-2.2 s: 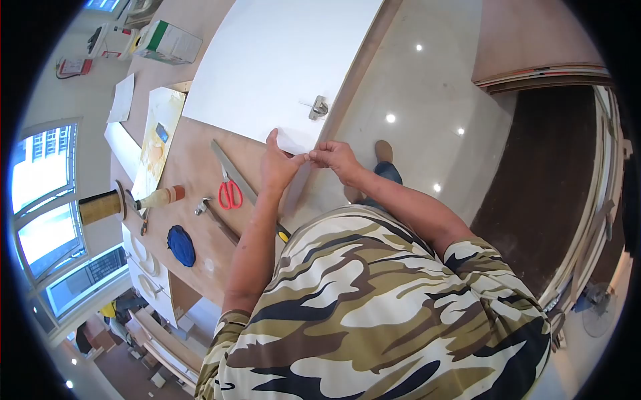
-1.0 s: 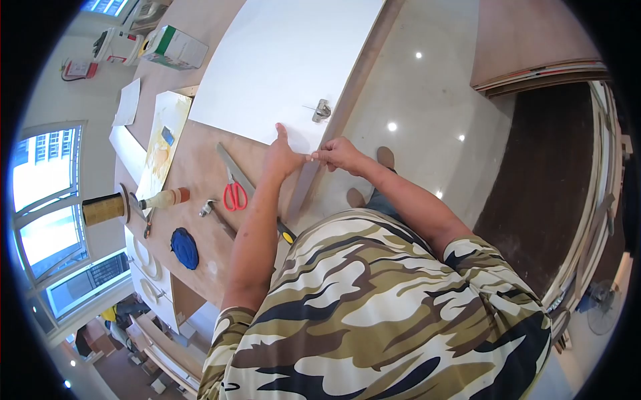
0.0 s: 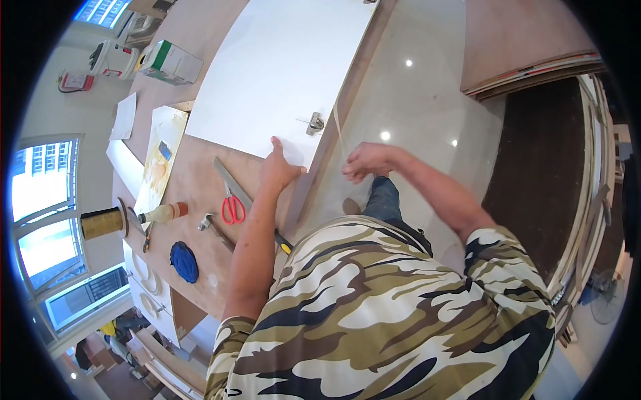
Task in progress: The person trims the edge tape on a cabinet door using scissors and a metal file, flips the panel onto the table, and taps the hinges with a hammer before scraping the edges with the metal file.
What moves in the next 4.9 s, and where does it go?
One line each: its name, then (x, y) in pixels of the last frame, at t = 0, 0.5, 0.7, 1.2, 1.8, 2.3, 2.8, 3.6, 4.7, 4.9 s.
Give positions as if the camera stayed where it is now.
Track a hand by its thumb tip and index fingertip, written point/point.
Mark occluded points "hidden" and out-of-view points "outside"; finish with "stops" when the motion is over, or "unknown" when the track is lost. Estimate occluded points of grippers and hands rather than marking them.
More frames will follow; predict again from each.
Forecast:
thin strip of edge tape: (340, 138) (319, 149) (319, 149) (319, 149) (319, 149) (318, 148) (321, 144) (320, 147) (319, 148) hidden
left hand: (303, 171)/(268, 138) (304, 170)/(269, 137) (304, 170)/(268, 138) (303, 170)/(268, 139) (305, 171)/(270, 138) (304, 171)/(269, 138) (311, 155)/(277, 134) (311, 166)/(287, 145) (308, 170)/(286, 149) (269, 193)/(249, 185)
right hand: (346, 171)/(351, 174) (309, 169)/(312, 173) (308, 169)/(312, 172) (305, 169)/(313, 173) (304, 168)/(311, 171) (304, 168)/(310, 171) (305, 167)/(310, 172) (326, 151)/(329, 128) (325, 166)/(327, 131) (338, 134)/(332, 119)

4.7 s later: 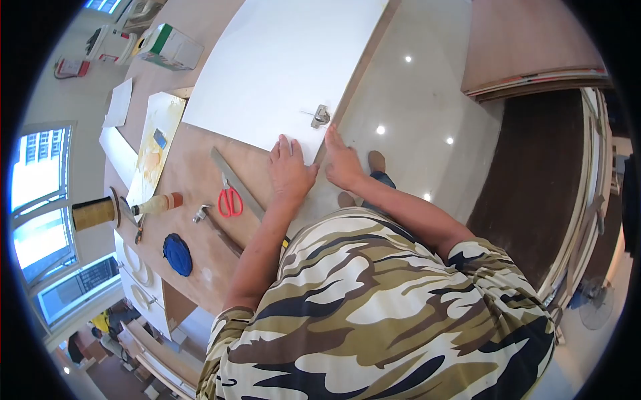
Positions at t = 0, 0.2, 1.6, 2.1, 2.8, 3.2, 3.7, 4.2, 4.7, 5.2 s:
claw hammer with wooden handle: (218, 230) (218, 230) (358, 217) (378, 180) (354, 144) (352, 145) (355, 127) (358, 114) (355, 116) (360, 97)
left hand: (311, 164)/(290, 141) (270, 186)/(250, 177) (362, 203)/(358, 206) (364, 181)/(363, 174) (342, 160)/(342, 142) (338, 162)/(341, 144) (345, 143)/(345, 124) (348, 128)/(349, 112) (345, 134)/(347, 118) (351, 117)/(353, 102)
right hand: (328, 160)/(333, 125) (344, 128)/(339, 114) (301, 166)/(305, 175) (302, 179)/(308, 181) (294, 181)/(290, 194) (300, 183)/(296, 194) (309, 173)/(310, 183) (312, 171)/(312, 182) (310, 172)/(310, 184) (295, 136)/(281, 147)

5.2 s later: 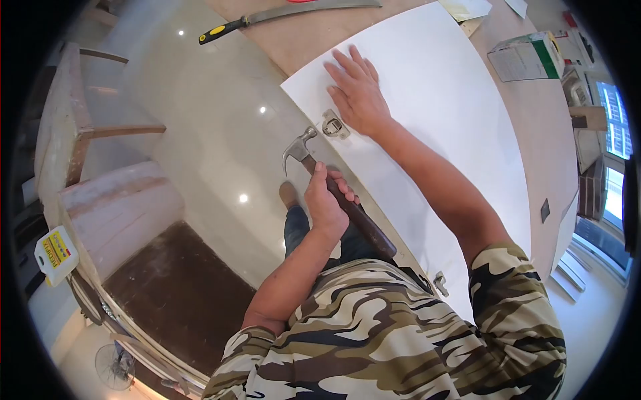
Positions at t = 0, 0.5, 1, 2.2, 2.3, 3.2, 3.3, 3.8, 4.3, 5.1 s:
claw hammer with wooden handle: (334, 190) (343, 207) (329, 193) (306, 154) (309, 155) (340, 197) (332, 188) (253, 188) (216, 6) outside
metal file with black and yellow handle: (283, 11) (283, 11) (283, 11) (283, 11) (283, 11) (283, 11) (283, 11) (283, 11) (283, 11) (234, 81)
left hand: (318, 165)/(336, 177) (325, 172)/(342, 186) (309, 163)/(328, 175) (279, 119)/(301, 131) (279, 120)/(301, 133) (314, 161)/(335, 173) (305, 153)/(327, 166) (250, 155)/(248, 164) outside (234, 90)/(237, 71)
right hand: (330, 89)/(327, 66) (355, 176)/(362, 130) (356, 174)/(364, 130) (357, 174)/(364, 129) (356, 174)/(364, 130) (360, 168)/(365, 132) (359, 169)/(365, 132) (352, 179)/(365, 131) (344, 168)/(364, 128) (304, 107)/(301, 103)

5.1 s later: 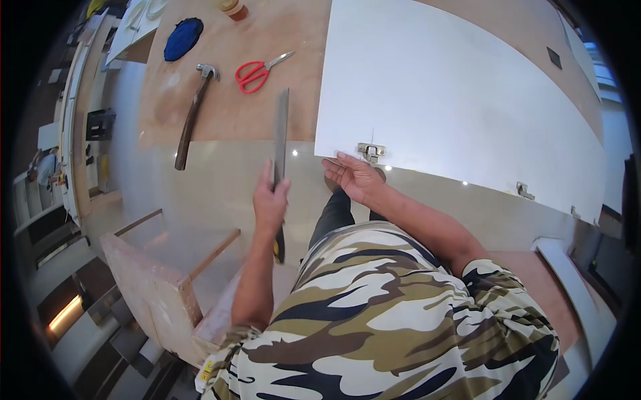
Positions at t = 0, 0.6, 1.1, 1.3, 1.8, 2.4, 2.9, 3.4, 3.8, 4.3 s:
metal file with black and yellow handle: (279, 175) (315, 173) (312, 200) (307, 165) (311, 170) (308, 164) (339, 183) (357, 196) (354, 195) (355, 191)
left hand: (286, 182)/(274, 167) (318, 188)/(315, 166) (312, 214)/(310, 192) (314, 172)/(309, 149) (317, 179)/(313, 155) (314, 176)/(308, 153) (345, 198)/(334, 177) (362, 207)/(349, 188) (361, 202)/(343, 184) (362, 192)/(339, 182)
right hand: (341, 154)/(336, 152) (353, 146)/(335, 147) (360, 145)/(336, 144) (358, 143)/(334, 144) (359, 144)/(336, 144) (371, 162)/(357, 152) (415, 147)/(396, 149) (415, 148)/(392, 154) (416, 147)/(391, 155) (416, 148)/(388, 158)

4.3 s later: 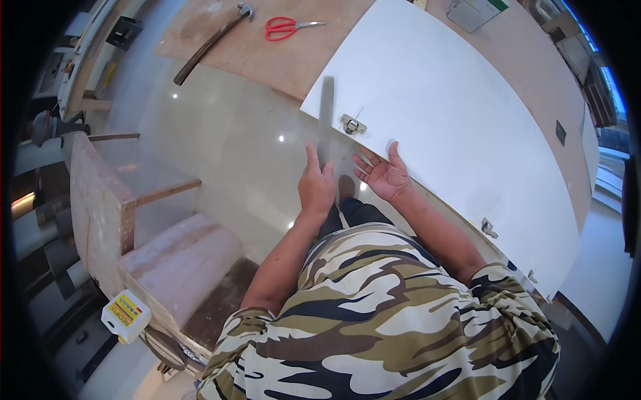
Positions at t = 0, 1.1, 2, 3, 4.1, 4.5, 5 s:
metal file with black and yellow handle: (324, 155) (341, 163) (349, 166) (340, 167) (282, 157) (328, 160) (318, 155)
left hand: (329, 161)/(312, 145) (345, 159)/(328, 145) (352, 162)/(332, 151) (341, 157)/(323, 144) (286, 166)/(291, 146) (332, 168)/(338, 150) (321, 164)/(327, 145)
right hand: (396, 141)/(366, 143) (343, 133)/(348, 103) (343, 130)/(343, 110) (343, 129)/(342, 109) (396, 171)/(416, 147) (402, 178)/(419, 163) (373, 163)/(363, 158)

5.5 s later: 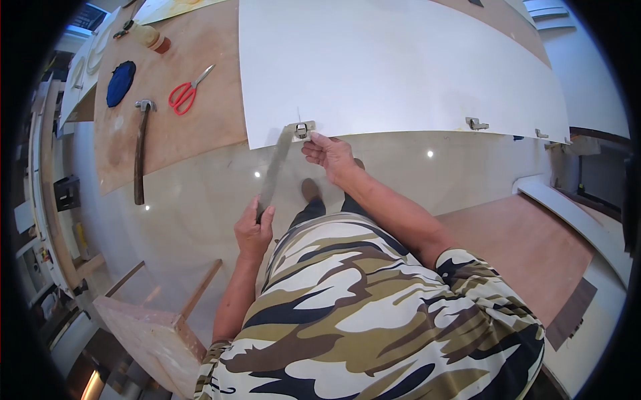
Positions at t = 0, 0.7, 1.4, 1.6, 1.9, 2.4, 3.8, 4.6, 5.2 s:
metal file with black and yellow handle: (264, 202) (281, 204) (309, 175) (327, 158) (295, 188) (286, 185) (267, 176) (315, 158) (325, 159)
left hand: (272, 209)/(260, 196) (289, 211)/(278, 197) (319, 177)/(308, 163) (334, 160)/(324, 149) (308, 187)/(297, 176) (300, 185)/(291, 171) (279, 177)/(275, 163) (324, 162)/(316, 148) (335, 164)/(326, 157)
right hand: (313, 135)/(311, 139) (345, 140)/(345, 146) (350, 111)/(346, 106) (368, 96)/(367, 92) (330, 123)/(331, 120) (331, 124)/(337, 121) (331, 129)/(337, 126) (371, 110)/(377, 108) (379, 105)/(382, 97)

